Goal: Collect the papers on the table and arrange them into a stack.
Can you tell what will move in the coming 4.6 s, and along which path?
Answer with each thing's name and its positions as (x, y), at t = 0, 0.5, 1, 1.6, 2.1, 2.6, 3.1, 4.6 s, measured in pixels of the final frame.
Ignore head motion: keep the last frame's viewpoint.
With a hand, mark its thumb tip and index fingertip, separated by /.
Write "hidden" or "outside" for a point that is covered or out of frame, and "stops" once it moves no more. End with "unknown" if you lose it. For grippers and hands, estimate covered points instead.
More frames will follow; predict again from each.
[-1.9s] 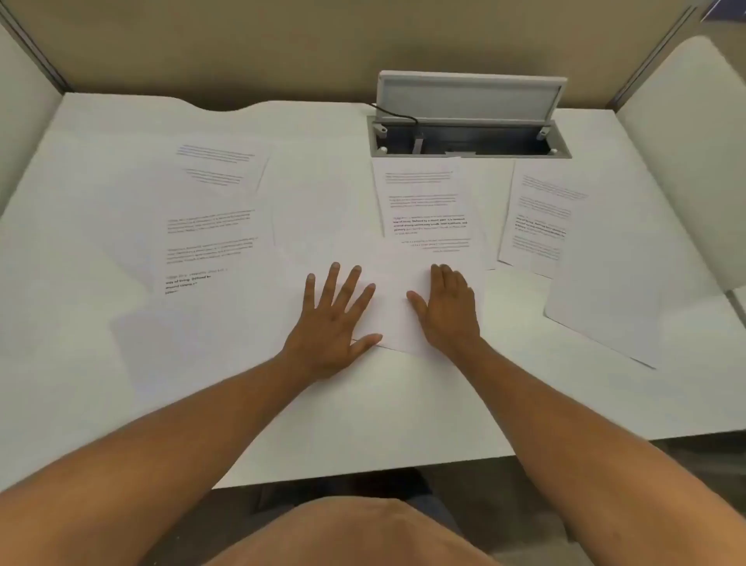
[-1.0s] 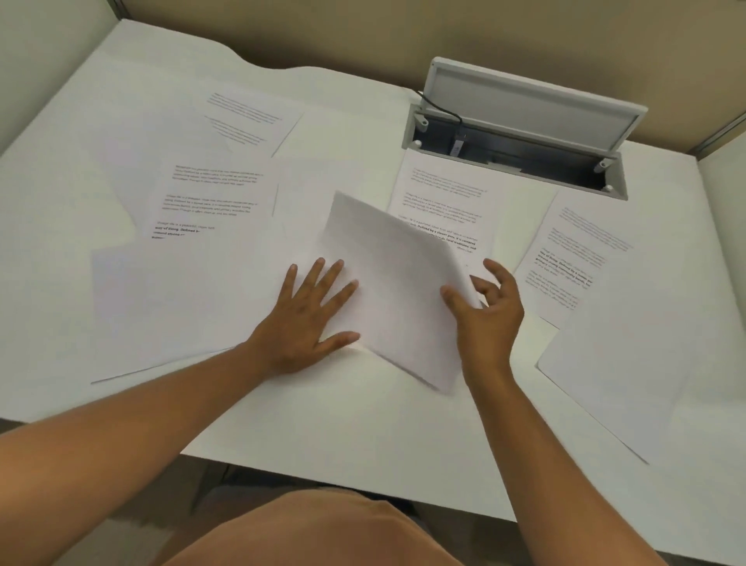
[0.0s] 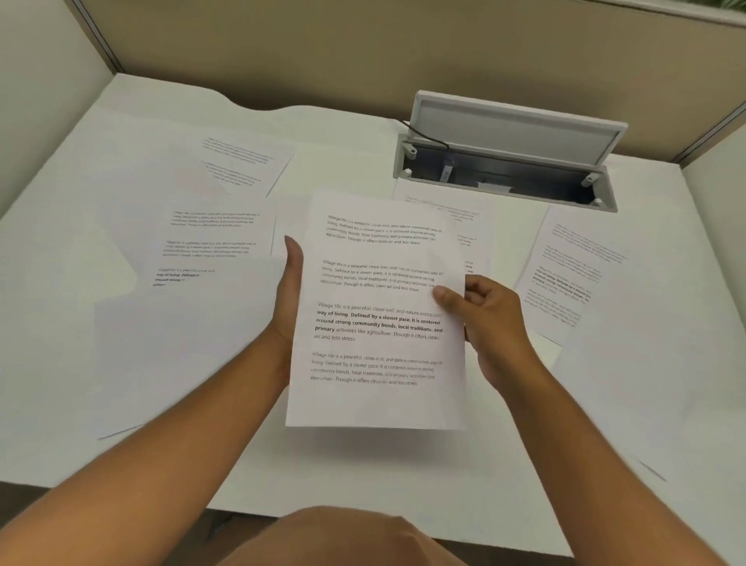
printed paper sheet: (379, 309) (361, 285) (321, 275) (310, 256) (403, 228) hidden hidden hidden
printed paper sheet: (455, 222) (455, 222) (431, 237) (361, 260) (451, 314) (563, 339) (553, 324) (492, 288)
printed paper sheet: (635, 368) (635, 368) (635, 368) (635, 368) (635, 368) (635, 368) (653, 371) (585, 284)
printed paper sheet: (568, 271) (568, 271) (568, 271) (568, 271) (568, 271) (568, 271) (568, 271) (520, 280)
stack of printed papers: hidden hidden hidden hidden (454, 312) (520, 329) (508, 317) (455, 288)
left hand: (299, 237)/(365, 251) (324, 293)/(336, 277) (289, 284)/(303, 266) (326, 268)/(344, 257) (400, 278)/(425, 284) (477, 329)/(484, 310) (474, 321)/(475, 300) (424, 299)/(422, 274)
right hand: (437, 292)/(442, 284) (449, 278)/(455, 288) (467, 283)/(481, 275) (425, 326)/(435, 310) (494, 355)/(506, 333) (623, 407)/(643, 413) (707, 416)/(732, 417) (617, 314)/(627, 314)

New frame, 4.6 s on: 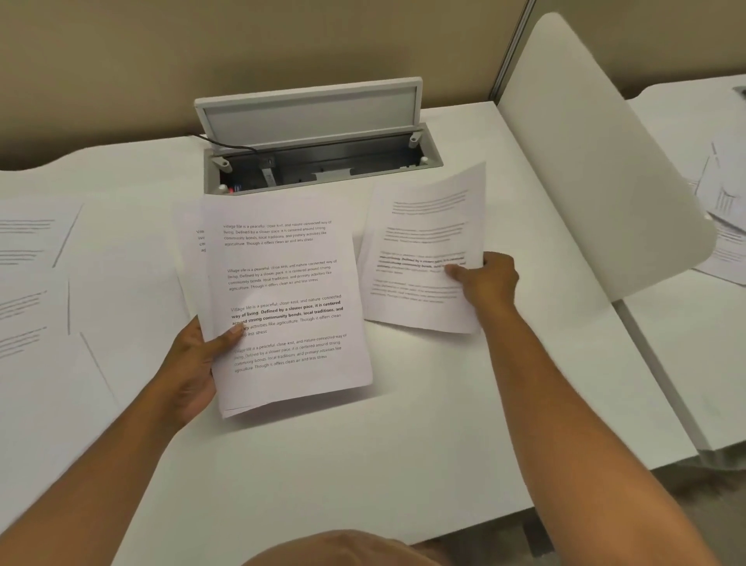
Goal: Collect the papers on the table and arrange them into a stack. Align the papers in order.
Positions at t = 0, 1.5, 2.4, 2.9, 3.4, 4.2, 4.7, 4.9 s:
printed paper sheet: (425, 247) (250, 286) outside (3, 354) (9, 347) outside outside outside
printed paper sheet: (124, 303) (124, 303) (124, 303) (158, 267) (186, 265) (188, 265) (166, 228) (112, 246)
printed paper sheet: (12, 452) (12, 452) outside outside outside stops
stack of printed papers: (280, 301) (222, 301) outside outside outside outside outside outside
left hand: (240, 327)/(242, 298) (152, 339)/(160, 313) outside outside outside outside outside outside
right hand: (448, 271)/(460, 267) (267, 309)/(288, 281) (53, 456)/(69, 425) (127, 358)/(146, 347) (196, 300)/(239, 273) (189, 307)/(243, 275) (148, 230)/(159, 223) (87, 329)/(70, 314)

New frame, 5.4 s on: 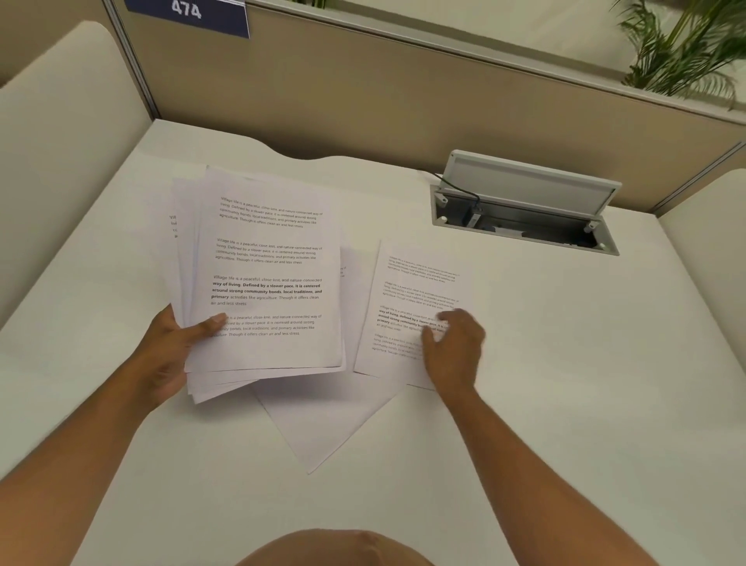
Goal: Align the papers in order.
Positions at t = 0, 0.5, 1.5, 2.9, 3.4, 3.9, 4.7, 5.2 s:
printed paper sheet: (414, 315) (435, 293) (270, 301) (325, 334) (254, 314) (236, 317) (154, 299) (185, 292)
printed paper sheet: (326, 397) (326, 397) (326, 397) (498, 334) (477, 342) (452, 341) (306, 306) (340, 264)
printed paper sheet: (458, 327) (458, 327) (458, 327) (458, 327) (458, 327) (458, 327) (221, 322) (242, 248)
stack of printed papers: (262, 282) (263, 289) (265, 300) (310, 334) (239, 317) (221, 320) (146, 306) (182, 297)
left hand: (226, 318)/(227, 294) (229, 325)/(224, 299) (225, 342)/(221, 313) (277, 376)/(267, 342) (209, 374)/(202, 336) (184, 376)/(175, 341) (98, 357)/(99, 325) (141, 338)/(139, 313)
right hand: (421, 328)/(437, 319) (464, 311)/(465, 302) (350, 342)/(359, 328) (503, 353)/(512, 346) (418, 383)/(421, 362) (455, 353)/(491, 330) (356, 323)/(370, 312) (390, 287)/(392, 273)

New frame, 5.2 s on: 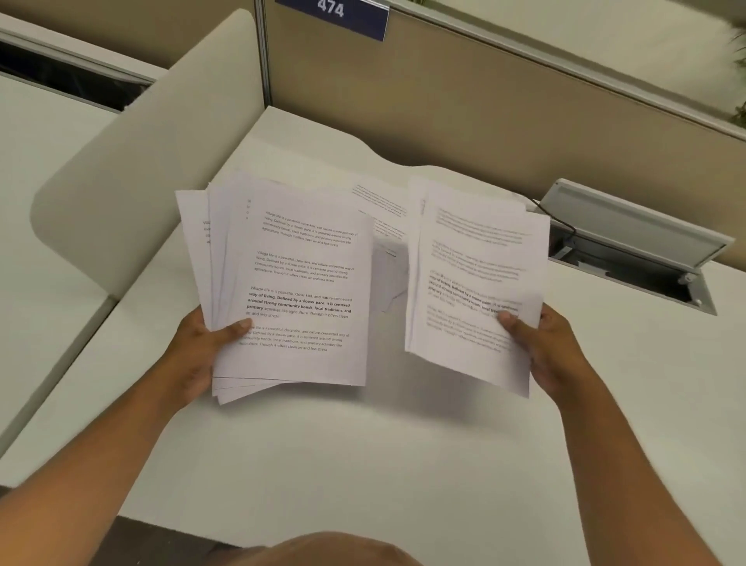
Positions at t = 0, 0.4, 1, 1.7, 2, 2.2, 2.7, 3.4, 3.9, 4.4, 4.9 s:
printed paper sheet: (478, 292) (354, 287) (285, 273) (298, 262) (295, 258) (283, 258) (279, 258) (291, 259) (304, 260) (317, 250) hidden
printed paper sheet: (388, 274) (380, 267) (367, 256) (411, 284) (464, 182) (441, 206) (400, 242) (393, 244) (428, 243) (434, 241) (452, 289)
printed paper sheet: (382, 210) (382, 210) (382, 210) (382, 210) (382, 210) (382, 210) hidden hidden hidden (356, 224) hidden
stack of printed papers: (289, 288) (346, 288) (280, 277) (292, 267) (289, 262) (277, 263) (273, 264) (285, 264) (299, 262) (317, 257) (444, 289)
left hand: (252, 322)/(248, 296) (297, 315)/(296, 290) (237, 315)/(233, 291) (251, 302)/(253, 278) (241, 300)/(245, 274) (234, 302)/(239, 277) (232, 303)/(236, 279) (241, 301)/(244, 278) (255, 300)/(258, 274) (309, 291)/(305, 268) (388, 311)/(386, 290)
right hand: (498, 315)/(498, 301) (392, 310)/(410, 306) (370, 270)/(380, 268) (441, 276)/(457, 271) (502, 193)/(547, 158) (422, 250)/(427, 206) (392, 268)/(396, 270) (400, 265)/(430, 262) (447, 268)/(455, 258) (468, 272)/(474, 254) (498, 288)/(486, 276)

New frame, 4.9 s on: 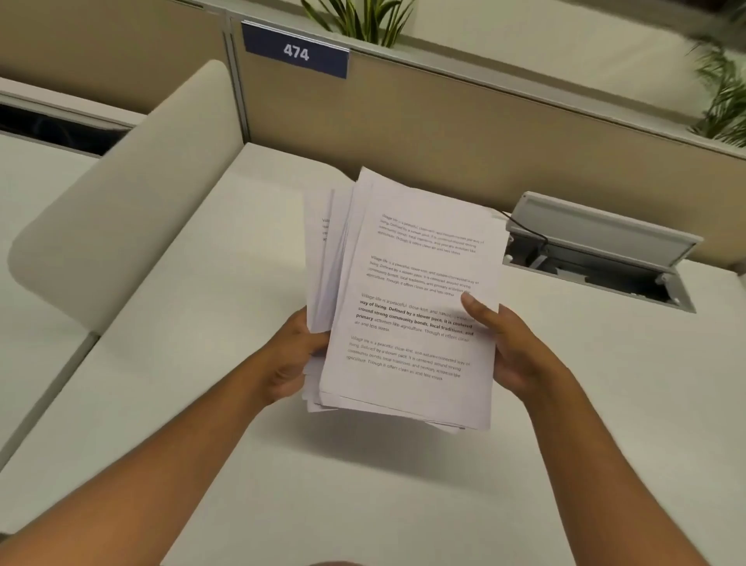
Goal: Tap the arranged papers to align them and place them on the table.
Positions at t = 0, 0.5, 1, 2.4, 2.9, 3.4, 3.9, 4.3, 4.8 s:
stack of printed papers: (408, 303) (520, 307) (575, 349) (561, 363) (595, 375) (547, 378) (584, 378) (554, 367) (472, 314)
left hand: (354, 329)/(355, 308) (481, 296)/(474, 269) (551, 340)/(530, 315) (518, 371)/(506, 338) (546, 367)/(527, 344) (527, 380)/(518, 346) (536, 385)/(541, 349) (520, 377)/(512, 349) (429, 314)/(425, 309)
right hand: (456, 300)/(448, 289) (554, 323)/(564, 302) (602, 358)/(611, 327) (606, 367)/(666, 337) (548, 352)/(586, 286) (651, 363)/(688, 315) (655, 367)/(732, 326) (572, 390)/(588, 371) (493, 362)/(491, 353)

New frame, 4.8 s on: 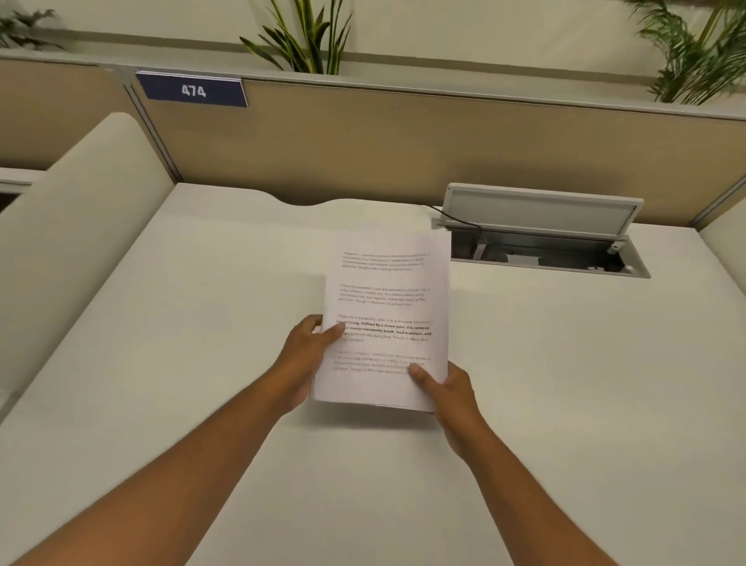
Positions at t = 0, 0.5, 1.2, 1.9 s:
stack of printed papers: (385, 319) (354, 273) (357, 264) (357, 264)
left hand: (340, 325)/(340, 320) (302, 293)/(304, 286) (313, 234)/(312, 234) (305, 267)/(300, 261)
right hand: (410, 365)/(413, 355) (375, 298)/(380, 295) (410, 248)/(419, 254) (416, 281)/(424, 274)

